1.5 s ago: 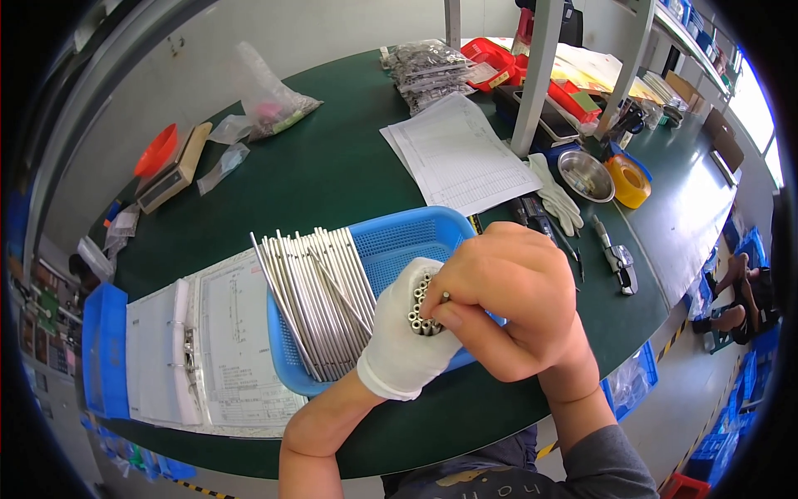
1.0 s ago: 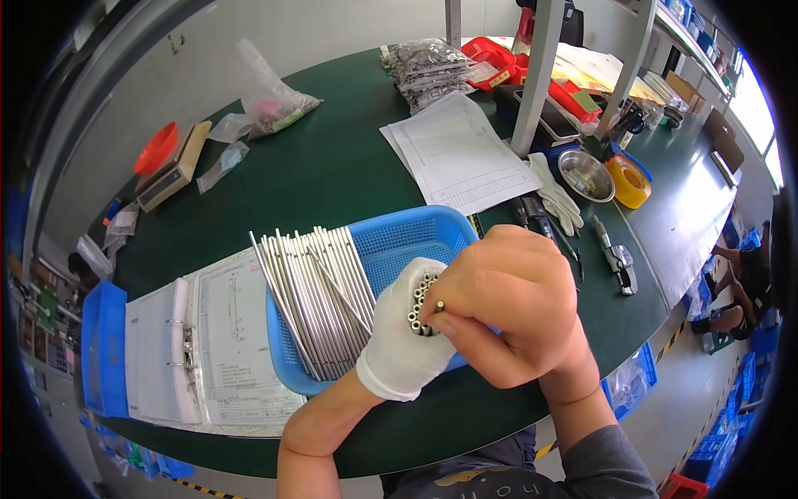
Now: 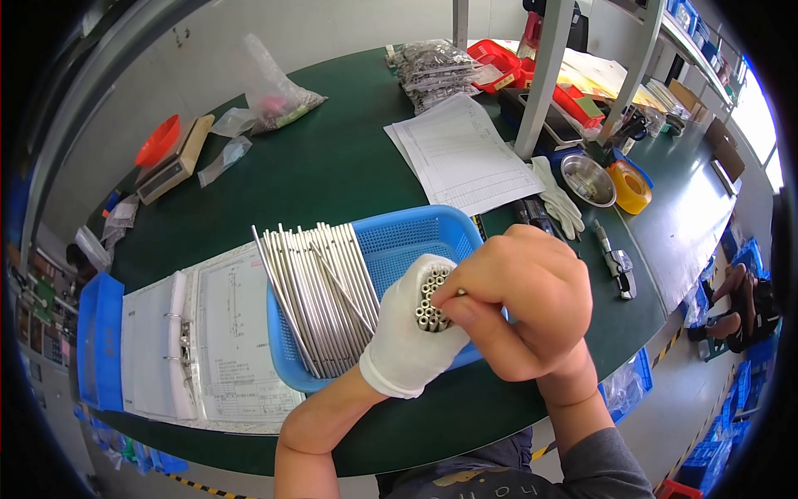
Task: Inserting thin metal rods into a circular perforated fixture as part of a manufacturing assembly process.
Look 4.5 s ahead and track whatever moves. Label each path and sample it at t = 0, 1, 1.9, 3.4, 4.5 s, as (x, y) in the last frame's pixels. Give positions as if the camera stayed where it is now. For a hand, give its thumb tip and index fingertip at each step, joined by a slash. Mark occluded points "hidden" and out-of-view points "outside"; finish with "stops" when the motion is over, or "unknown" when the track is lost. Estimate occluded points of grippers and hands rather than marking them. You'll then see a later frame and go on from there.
bundle of silver metal tubes: (433, 303) (433, 307) (418, 299) hidden (394, 286)
thin metal gauge pin: (458, 294) (451, 298) (548, 236) (421, 291) (363, 285)
left hand: (483, 316)/(464, 284) (489, 315)/(470, 286) (467, 289)/(446, 286) (379, 340)/(379, 333) (438, 308)/(418, 266)
right hand: (446, 304)/(454, 297) (440, 309)/(444, 300) (569, 222)/(545, 204) (427, 267)/(422, 270) (370, 293)/(376, 289)

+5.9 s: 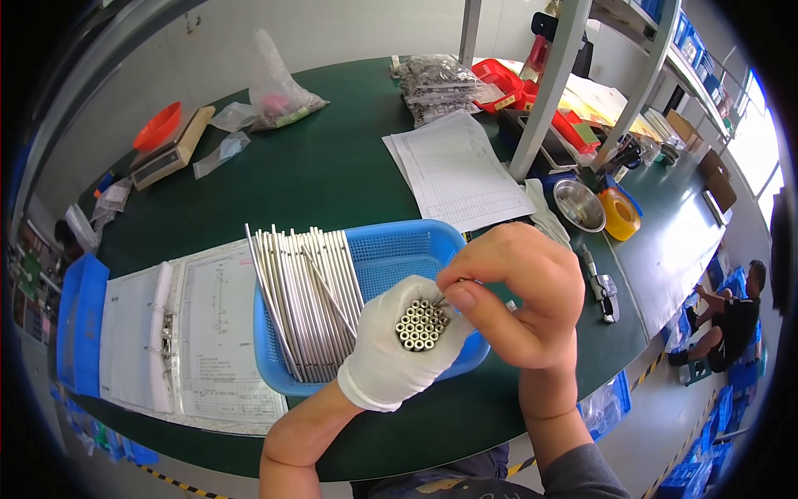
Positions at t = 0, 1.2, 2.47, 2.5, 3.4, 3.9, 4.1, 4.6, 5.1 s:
bundle of silver metal tubes: (421, 326) (436, 317) (437, 316) (437, 316) (438, 319) (435, 318) (435, 321) stops
thin metal gauge pin: (448, 296) (446, 295) (437, 285) (436, 285) (430, 291) (421, 296) stops
left hand: (472, 322)/(451, 303) (481, 314)/(460, 303) (478, 314)/(460, 300) stops
right hand: (460, 293)/(455, 281) (463, 281)/(465, 283) (443, 279)/(456, 273) (442, 278)/(454, 272) (447, 280)/(453, 277) (435, 289)/(443, 283) (425, 295)/(443, 287) (431, 286)/(460, 290) (430, 290)/(456, 290)

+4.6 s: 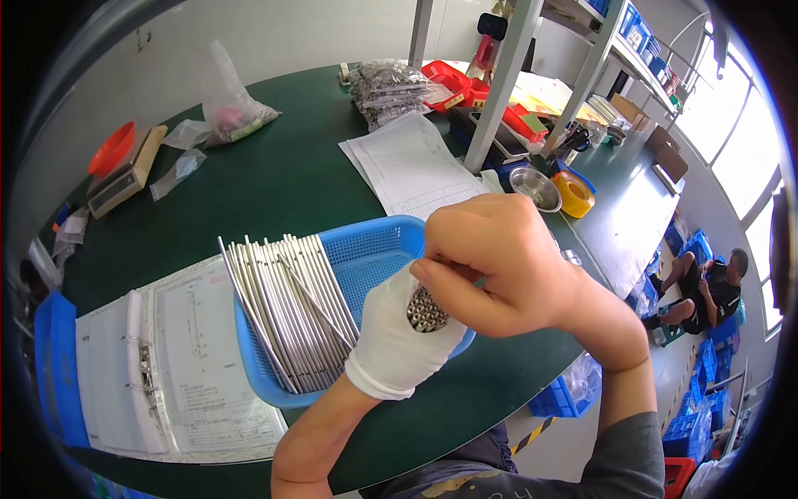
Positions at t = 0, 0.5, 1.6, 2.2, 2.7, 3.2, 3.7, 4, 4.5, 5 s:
thin metal gauge pin: (419, 284) (414, 284) hidden hidden (444, 279) (444, 281) (444, 283) (444, 284) (446, 287) (448, 290)
right hand: (425, 268)/(452, 269) (422, 273)/(447, 270) (425, 272)/(457, 269) (427, 266)/(456, 261) (447, 257)/(479, 264) (441, 268)/(466, 269) (450, 262)/(476, 263) (451, 263)/(476, 264) (451, 270)/(477, 270) (455, 271)/(475, 270)

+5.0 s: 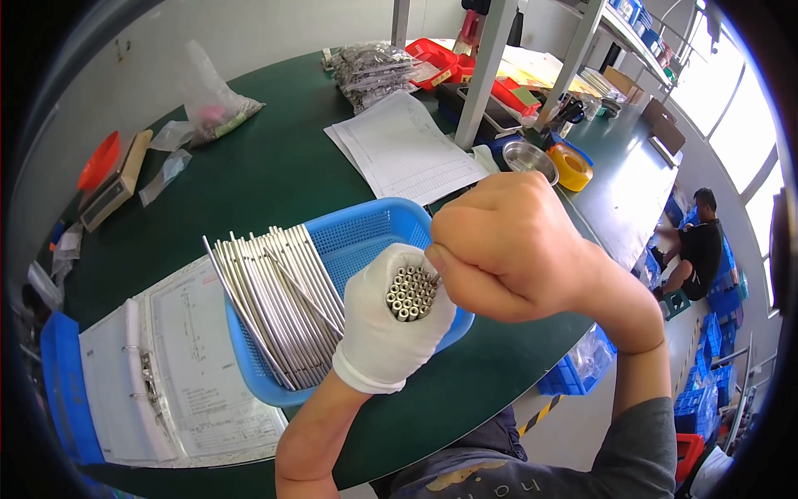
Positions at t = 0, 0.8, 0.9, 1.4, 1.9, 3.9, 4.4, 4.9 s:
left hand: (456, 283)/(434, 273) (455, 279)/(435, 271) (457, 279)/(436, 272) (460, 286)/(440, 273) (456, 285)/(436, 274) (465, 291)/(451, 261) (464, 286)/(447, 262) (463, 290)/(443, 268)
right hand: (445, 256)/(466, 253) (434, 258)/(467, 256) (430, 262)/(459, 259) (435, 261)/(459, 259) (425, 268)/(448, 262) (406, 285)/(429, 273) (403, 286)/(438, 278) (414, 275)/(440, 273)

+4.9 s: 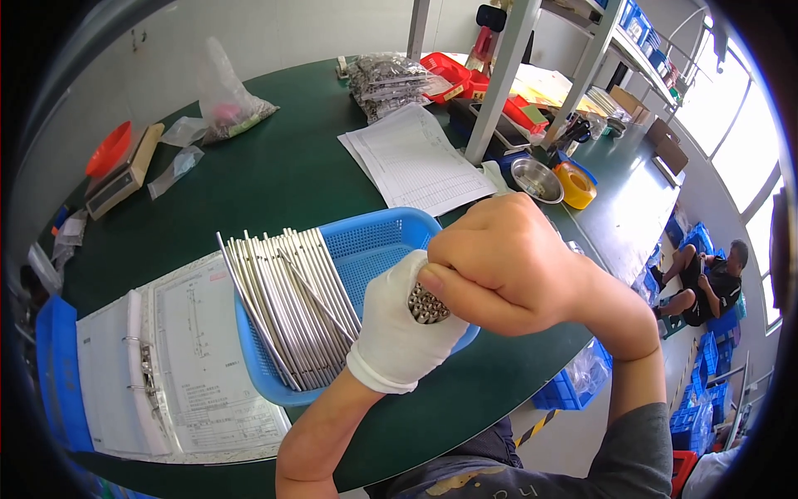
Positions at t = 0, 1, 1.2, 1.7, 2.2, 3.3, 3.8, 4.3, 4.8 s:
right hand: (433, 279)/(455, 279) (441, 283)/(459, 279) (435, 286)/(452, 281) (447, 273)/(469, 274) (441, 282)/(458, 278) (460, 281)/(478, 280) (452, 289)/(468, 286) unknown

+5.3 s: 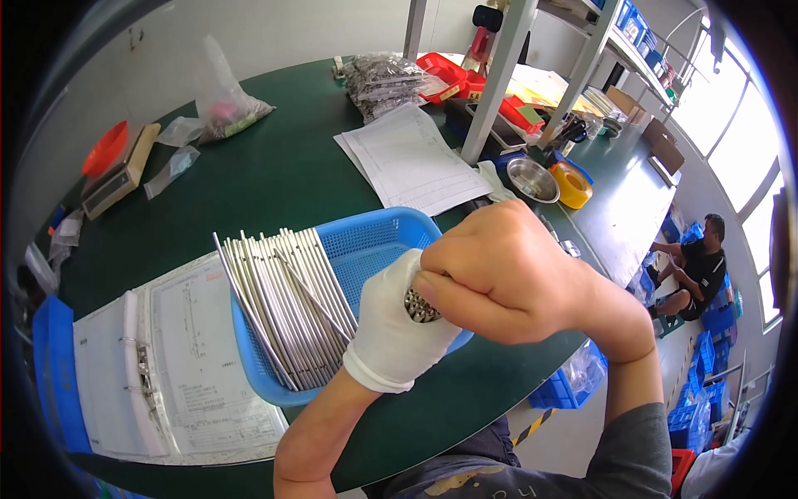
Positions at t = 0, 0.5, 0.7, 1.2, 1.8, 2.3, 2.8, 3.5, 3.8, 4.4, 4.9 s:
right hand: (430, 289)/(451, 286) (424, 294)/(448, 291) (420, 293)/(445, 291) (419, 296)/(449, 299) (419, 275)/(466, 284) (418, 302)/(460, 310) (422, 308)/(469, 311) (421, 300)/(461, 309) (427, 295)/(460, 297) (433, 290)/(472, 300) (477, 286)/(490, 278)

